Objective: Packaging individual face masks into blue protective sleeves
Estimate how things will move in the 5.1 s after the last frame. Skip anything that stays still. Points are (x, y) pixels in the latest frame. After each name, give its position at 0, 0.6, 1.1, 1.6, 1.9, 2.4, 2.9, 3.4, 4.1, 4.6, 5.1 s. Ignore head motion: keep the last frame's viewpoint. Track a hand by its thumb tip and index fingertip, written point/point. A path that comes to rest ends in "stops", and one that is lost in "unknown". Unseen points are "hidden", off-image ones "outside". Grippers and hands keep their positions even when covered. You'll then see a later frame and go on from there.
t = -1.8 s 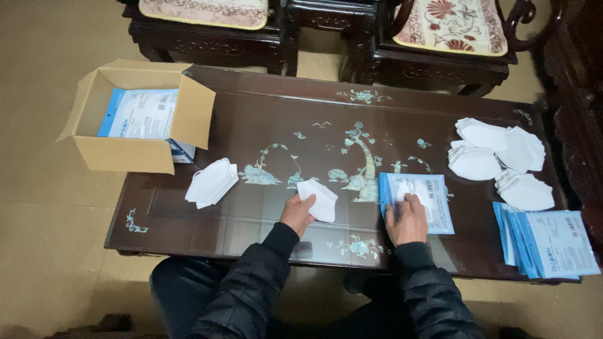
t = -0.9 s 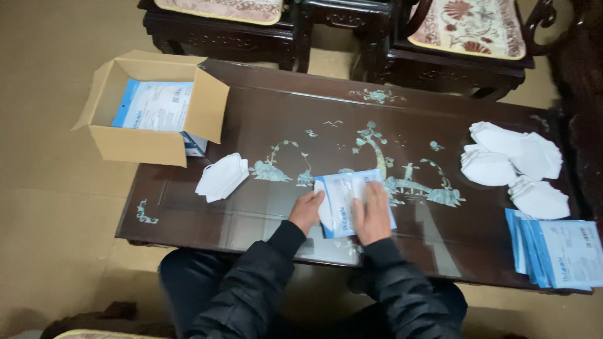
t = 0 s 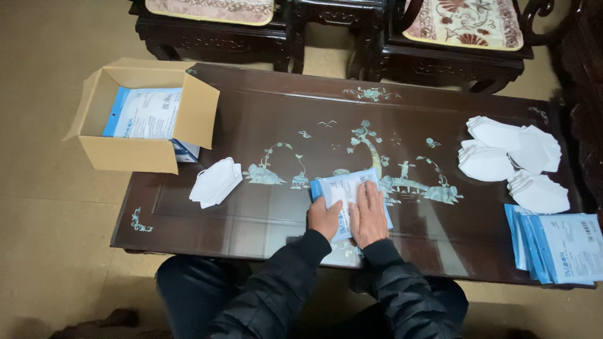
blue plastic mask sleeve: (351, 204) (351, 205) (351, 205) (401, 203) (417, 205) stops
white folded face mask: (215, 182) (215, 182) (215, 182) (217, 180) (218, 179) (295, 185) (332, 186) (331, 182) (332, 207) (326, 198) (326, 200)
left hand: (341, 201)/(334, 204) (340, 200)/(334, 202) (231, 178)/(226, 176) (211, 192)/(196, 180) (211, 191)/(196, 178) (289, 193)/(281, 188) (320, 192)/(317, 188) (324, 193)/(320, 193) (320, 204)/(321, 196) (329, 194)/(323, 189) (329, 195)/(323, 190)
right hand: (350, 206)/(360, 185) (347, 206)/(357, 187) (340, 206)/(352, 187) (389, 202)/(402, 187) (406, 203)/(418, 190) (406, 203)/(419, 190) (394, 200)/(408, 186) (335, 194)/(336, 201) (346, 196)/(341, 193) (341, 195)/(345, 190) (380, 204)/(400, 194)

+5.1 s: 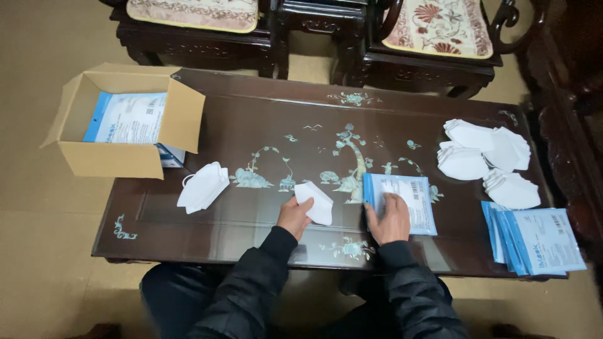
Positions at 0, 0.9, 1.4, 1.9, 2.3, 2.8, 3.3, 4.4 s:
blue plastic mask sleeve: (399, 204) (341, 206) (341, 205) (340, 206) (339, 206) (341, 206) (409, 207) (408, 205)
white folded face mask: (203, 186) (203, 186) (203, 186) (203, 186) (203, 186) (203, 186) (203, 186) (219, 180)
left hand: (316, 198)/(310, 193) (314, 200)/(310, 197) (338, 198)/(332, 195) (334, 204)/(325, 204) (337, 201)/(330, 201) (299, 196)/(290, 191) (292, 199)/(288, 192) (211, 189)/(208, 184)
right hand: (366, 205)/(385, 195) (322, 214)/(328, 209) (342, 204)/(350, 184) (340, 205)/(349, 185) (338, 206)/(345, 186) (330, 207)/(340, 187) (401, 204)/(409, 190) (401, 203)/(408, 190)

